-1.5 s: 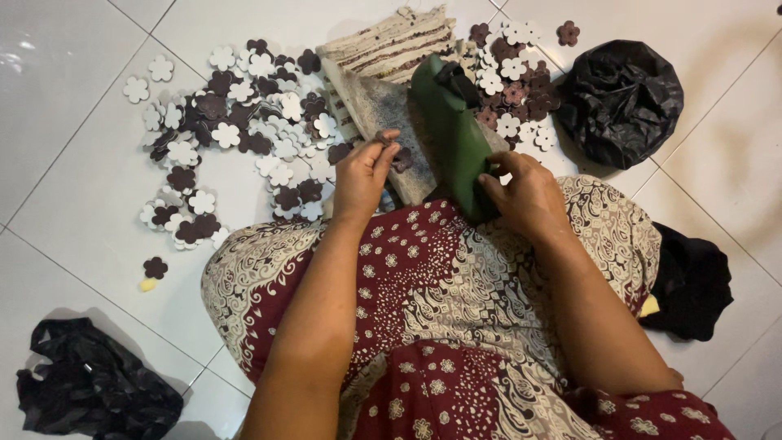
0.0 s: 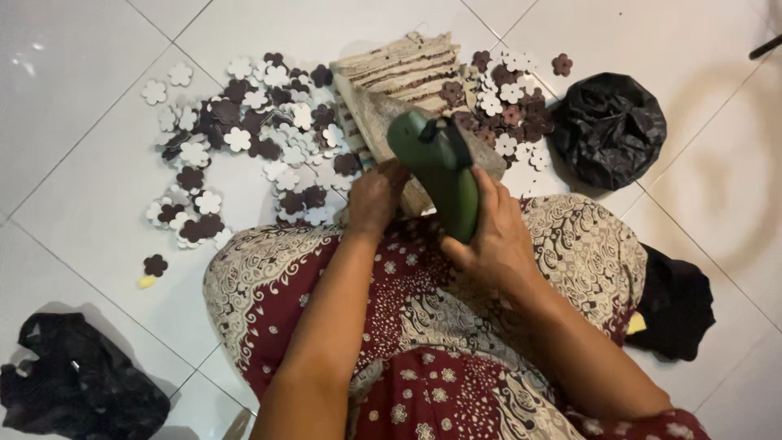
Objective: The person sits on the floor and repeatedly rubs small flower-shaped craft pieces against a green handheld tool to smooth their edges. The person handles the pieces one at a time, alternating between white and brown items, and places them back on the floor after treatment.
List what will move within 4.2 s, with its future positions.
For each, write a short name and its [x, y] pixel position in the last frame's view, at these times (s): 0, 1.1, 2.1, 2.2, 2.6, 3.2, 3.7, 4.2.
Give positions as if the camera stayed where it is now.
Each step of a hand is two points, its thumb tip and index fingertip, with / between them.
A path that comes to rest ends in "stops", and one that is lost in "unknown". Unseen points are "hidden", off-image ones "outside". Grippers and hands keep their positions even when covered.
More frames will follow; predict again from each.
green plastic shoe last: [440, 171] [525, 165] [444, 137] stops
thin metal hole punch: hidden [413, 162] [398, 167] [398, 166] [367, 157] [303, 134] [311, 134] [319, 132]
brown flower cutout: hidden hidden [418, 175] [418, 174] [413, 173] [487, 107] hidden hidden
left hand: [409, 173]/[408, 166] [413, 167]/[415, 169] [408, 171]/[407, 160] [410, 171]/[405, 162] [377, 152]/[374, 154] [313, 130]/[309, 113] [314, 131]/[312, 119] [331, 128]/[327, 115]
right hand: [446, 244]/[481, 163] [456, 237]/[476, 195] [416, 178]/[424, 159] [416, 180]/[423, 162] [419, 180]/[425, 163] [487, 120]/[504, 95] [349, 209]/[350, 197] [406, 178]/[384, 153]

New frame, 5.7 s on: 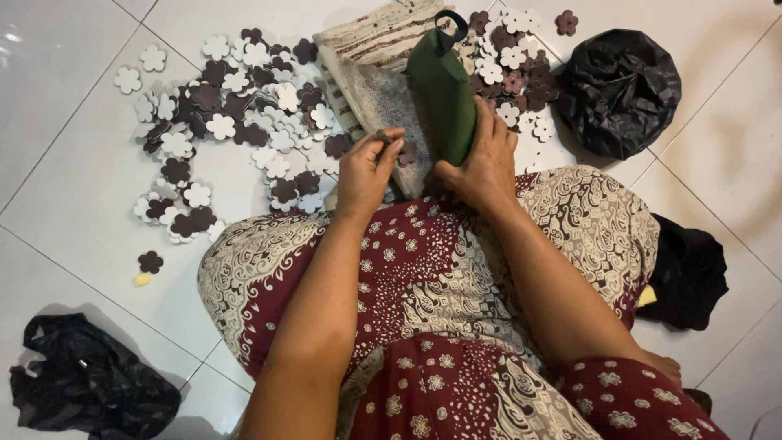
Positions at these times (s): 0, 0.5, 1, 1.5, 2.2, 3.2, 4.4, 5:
green plastic shoe last: [444, 100] [441, 98] [602, 126] [450, 157] [459, 140] [439, 152] [437, 113] [437, 113]
thin metal hole punch: [387, 138] [410, 143] [414, 141] [417, 140] [420, 140] hidden [391, 145] [352, 129]
brown flower cutout: [407, 154] hidden hidden hidden hidden hidden [418, 156] [458, 117]
left hand: [399, 144]/[402, 134] [412, 150]/[413, 138] [414, 155]/[416, 155] [409, 150]/[413, 145] [411, 158]/[415, 157] [409, 156]/[413, 147] [409, 149]/[401, 152] [374, 131]/[375, 120]
right hand: [443, 172]/[482, 98] [437, 169]/[482, 93] [469, 224]/[501, 179] [457, 231]/[486, 143] [468, 228]/[503, 138] [456, 228]/[485, 155] [423, 162]/[430, 142] [468, 134]/[476, 107]

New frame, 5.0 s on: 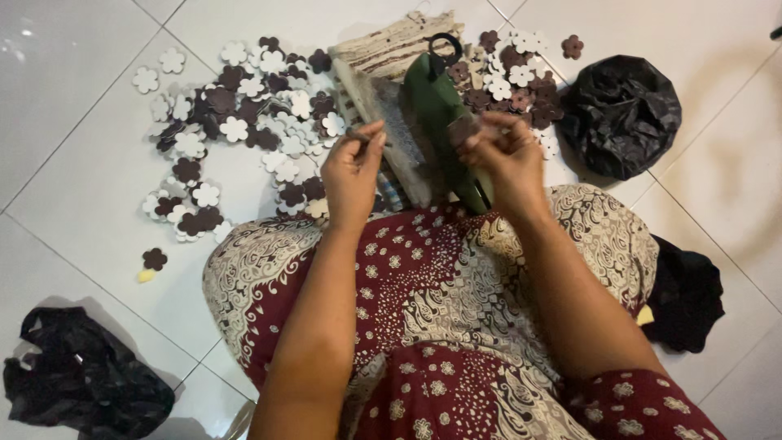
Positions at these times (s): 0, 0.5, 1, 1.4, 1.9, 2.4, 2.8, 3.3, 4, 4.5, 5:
green plastic shoe last: [442, 125] [442, 125] [442, 125] [442, 125] [448, 127] [450, 129] [442, 117] [531, 124] [448, 168] [617, 203] [636, 118]
thin metal hole punch: [359, 137] [325, 125] [328, 124] [361, 131] [392, 147] [397, 151] [411, 150] [422, 151] stops
brown flower cutout: hidden hidden [380, 188] [415, 165] [415, 165] [415, 165] hidden hidden hidden hidden hidden
left hand: [381, 141]/[382, 130] [335, 121]/[331, 107] [337, 122]/[335, 106] [379, 137]/[378, 123] [408, 153]/[405, 143] [411, 155]/[411, 144] [418, 159]/[415, 150] [423, 160]/[423, 155] [416, 168]/[424, 161] [424, 163]/[425, 154] [417, 166]/[421, 164]
right hand: [473, 147]/[481, 122] [383, 199]/[374, 191] [381, 199]/[383, 193] [426, 161]/[423, 150] [478, 173]/[496, 140] [471, 181]/[491, 145] [426, 186]/[479, 126] [478, 231]/[534, 160] [459, 239]/[488, 158] [483, 244]/[523, 183] [510, 257]/[572, 171]

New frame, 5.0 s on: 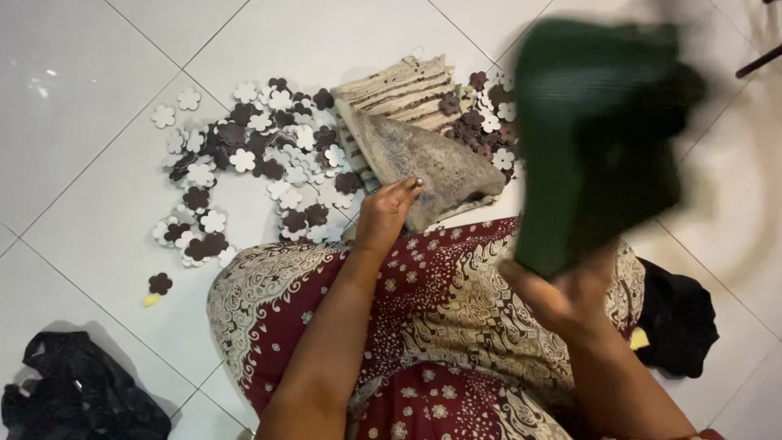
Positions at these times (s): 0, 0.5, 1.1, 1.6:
green plastic shoe last: [593, 147] [457, 184] [456, 154] [438, 146]
thin metal hole punch: [418, 183] [415, 185] [410, 182] [395, 184]
left hand: [416, 194]/[419, 192] [415, 193]/[415, 183] [409, 193]/[412, 178] [406, 186]/[406, 175]
right hand: [504, 279]/[560, 196] [463, 266]/[497, 194] [464, 241]/[494, 169] [429, 205]/[450, 161]

